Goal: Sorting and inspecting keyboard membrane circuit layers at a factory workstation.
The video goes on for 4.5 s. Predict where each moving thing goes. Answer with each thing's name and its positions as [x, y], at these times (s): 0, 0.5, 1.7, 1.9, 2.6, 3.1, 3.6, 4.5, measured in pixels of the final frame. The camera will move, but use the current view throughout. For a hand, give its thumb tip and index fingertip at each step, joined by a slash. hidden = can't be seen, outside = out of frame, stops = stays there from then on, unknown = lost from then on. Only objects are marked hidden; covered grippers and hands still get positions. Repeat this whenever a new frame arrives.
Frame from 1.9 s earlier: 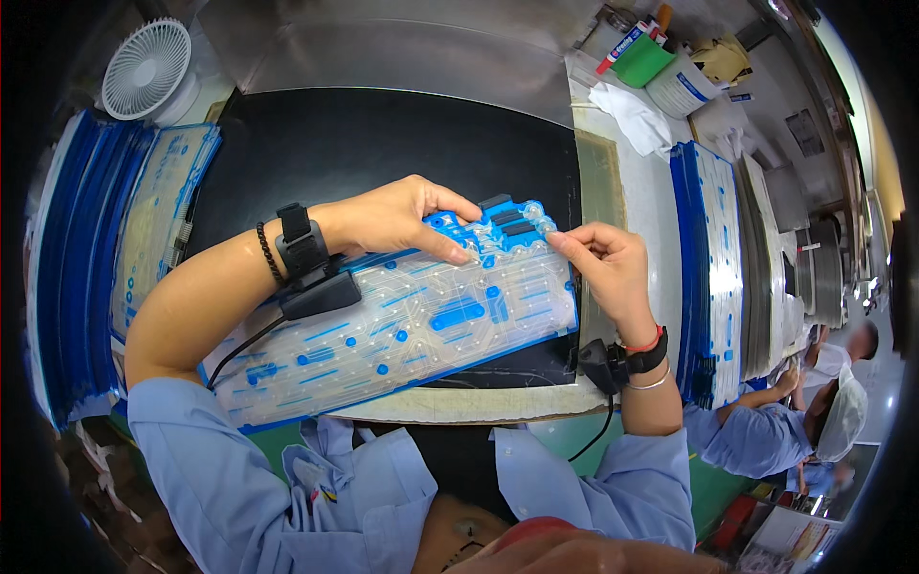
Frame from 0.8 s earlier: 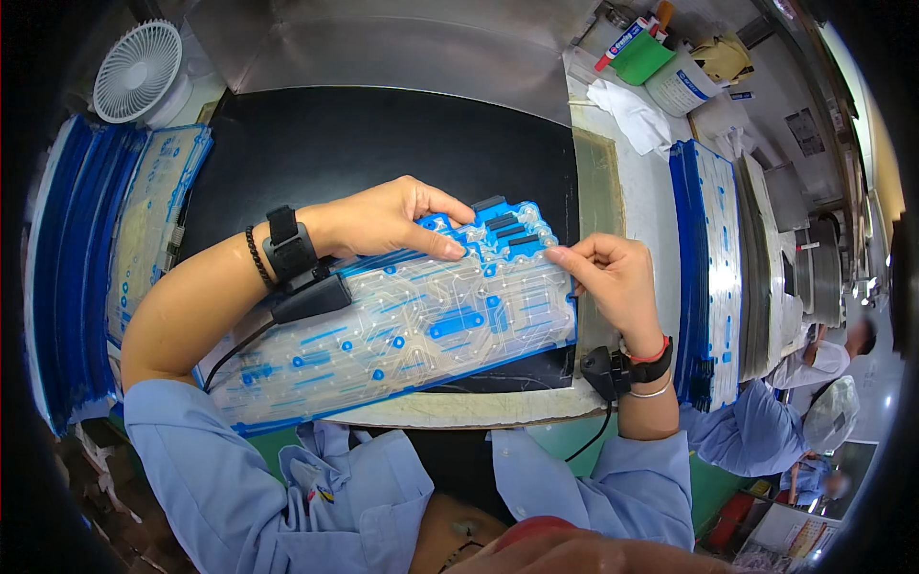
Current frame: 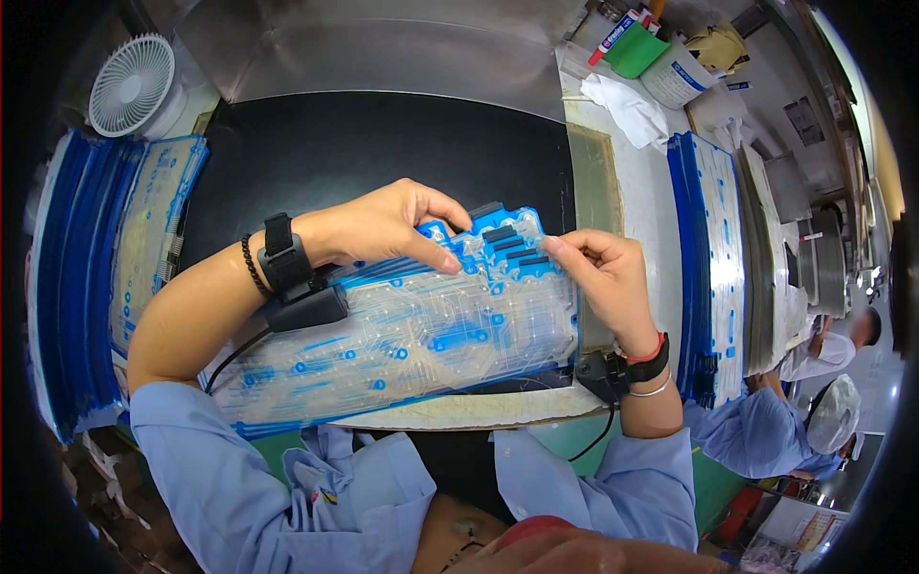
bunch of blue and clear keyboard membrane sheets: [402, 333] [404, 335] [403, 342] [406, 345] [408, 348] [408, 354] stops
left hand: [456, 268]/[475, 243] [473, 256]/[484, 245] [476, 267]/[481, 250] [476, 265]/[480, 249] [477, 260]/[482, 250] [475, 270]/[481, 252] [475, 268]/[477, 254] [471, 260]/[475, 252]

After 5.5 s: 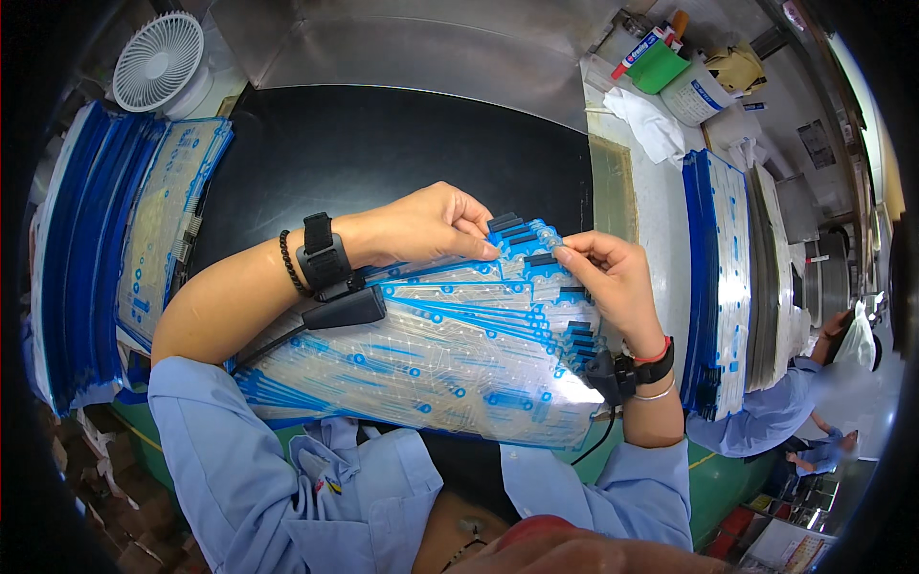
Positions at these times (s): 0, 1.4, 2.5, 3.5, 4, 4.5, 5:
left hand: [498, 256]/[496, 257] [494, 258]/[506, 246] [478, 252]/[489, 237] [478, 241]/[486, 235] [469, 246]/[484, 233] [479, 256]/[484, 236] [479, 252]/[479, 236]
right hand: [558, 254]/[555, 249] [563, 257]/[560, 254] [535, 257]/[539, 253] [541, 257]/[540, 256] [544, 256]/[536, 234] [539, 239]/[536, 244] [542, 243]/[543, 234]

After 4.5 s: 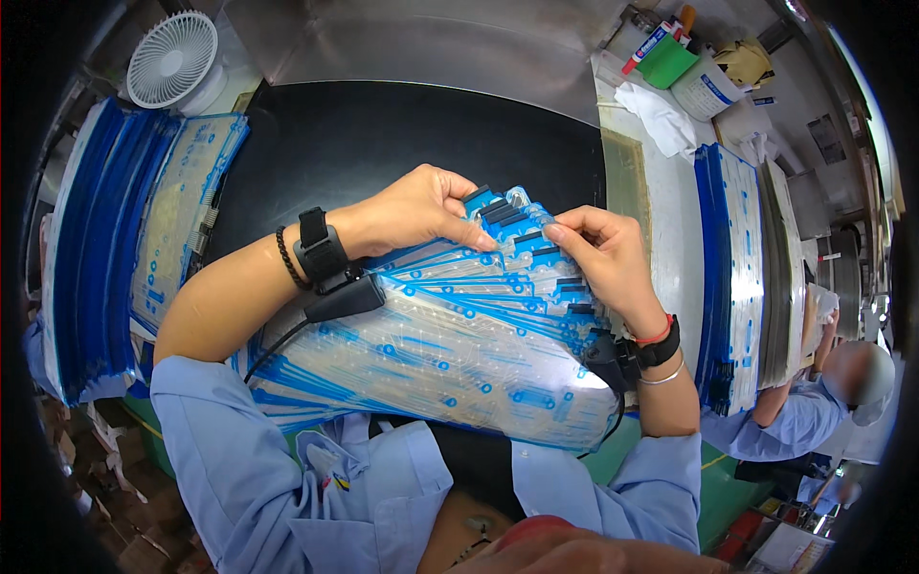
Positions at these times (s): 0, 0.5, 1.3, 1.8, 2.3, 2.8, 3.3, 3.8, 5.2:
left hand: [493, 246]/[498, 227] [493, 243]/[493, 227] [490, 237]/[495, 226] [493, 231]/[494, 230] [490, 226]/[495, 228] [485, 238]/[494, 226] stops

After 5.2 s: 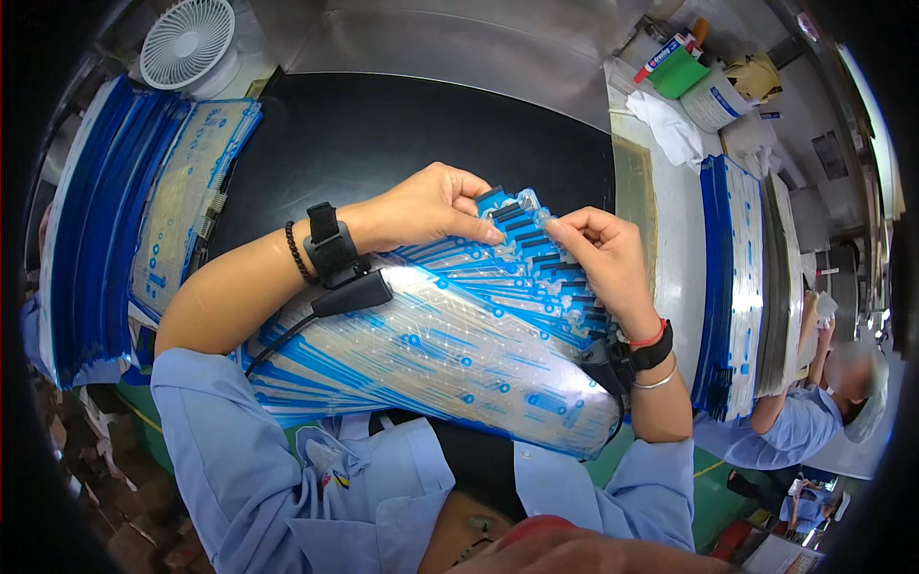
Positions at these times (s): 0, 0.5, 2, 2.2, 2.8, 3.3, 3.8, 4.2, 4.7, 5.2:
left hand: [500, 239]/[505, 225] [499, 232]/[504, 224] [493, 206]/[499, 229] [491, 197]/[497, 224] [493, 204]/[502, 227] [503, 219]/[505, 233] [499, 216]/[495, 230] [504, 221]/[504, 234] [513, 238]/[508, 244] [499, 218]/[501, 218]
right hand: [552, 229]/[551, 232] [557, 222]/[552, 211] [546, 217]/[541, 222] [543, 215]/[544, 229] [550, 232]/[552, 240] [559, 240]/[561, 245] [559, 245]/[563, 244] [563, 249]/[556, 237] [570, 239]/[579, 233] [575, 243]/[577, 237]

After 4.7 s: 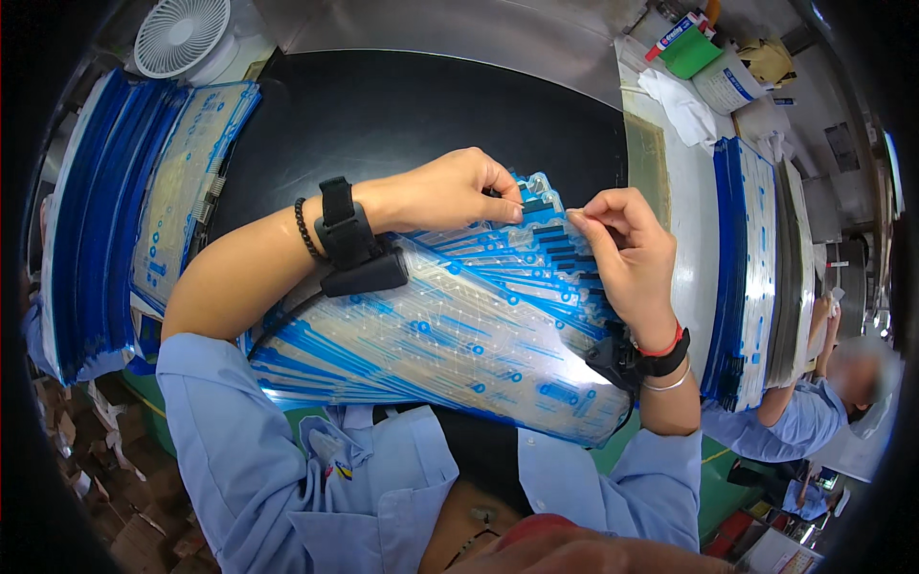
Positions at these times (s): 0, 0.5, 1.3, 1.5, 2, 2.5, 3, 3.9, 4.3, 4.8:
bunch of blue and clear keyboard membrane sheets: [455, 324] [460, 324] [454, 324] [455, 324] [448, 321] [493, 160] [410, 214] [427, 174] [471, 64] [462, 53]
bunch of blue and clear keyboard membrane sheets: [52, 214] [52, 214] [52, 214] [52, 214] [52, 214] [52, 214] [52, 214] [52, 214] [52, 214] [72, 202]
left hand: [521, 217]/[516, 223] [507, 196]/[509, 196] [490, 212]/[496, 211] [489, 213]/[497, 210] [393, 316]/[390, 280] [280, 201]/[289, 128] [387, 244]/[380, 185] [277, 228]/[273, 198] [111, 203]/[74, 185] [58, 335]/[63, 344]
right hand: [581, 219]/[590, 212] [587, 222]/[588, 216] [565, 204]/[566, 201] [552, 195]/[557, 203] [592, 209]/[588, 210] [751, 283]/[681, 153] [531, 196]/[543, 171] [599, 204]/[603, 178] [603, 86]/[594, 76] [593, 79]/[598, 70]

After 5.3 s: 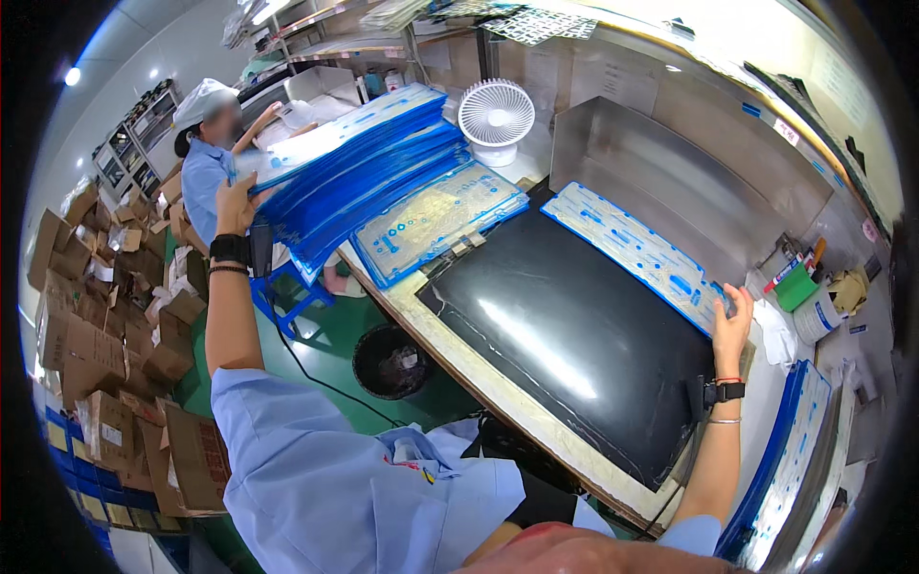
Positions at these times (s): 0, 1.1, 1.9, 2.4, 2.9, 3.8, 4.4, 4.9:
bunch of blue and clear keyboard membrane sheets: [342, 133] [671, 163] [613, 320] [602, 330] [603, 321] [571, 365] [588, 381] [585, 383]
left hand: [255, 169]/[255, 168] [571, 189]/[592, 202] [516, 246]/[511, 226] [491, 270]/[501, 245] [506, 224]/[527, 235] [621, 306]/[642, 279] [643, 369]/[656, 369] [640, 368]/[649, 368]
right hand: [720, 302]/[729, 288] [681, 228]/[696, 186] [705, 387]/[708, 375] [712, 384]/[722, 370] [719, 378]/[738, 364] [677, 357]/[684, 344] [618, 477]/[597, 411] [723, 379]/[720, 373]

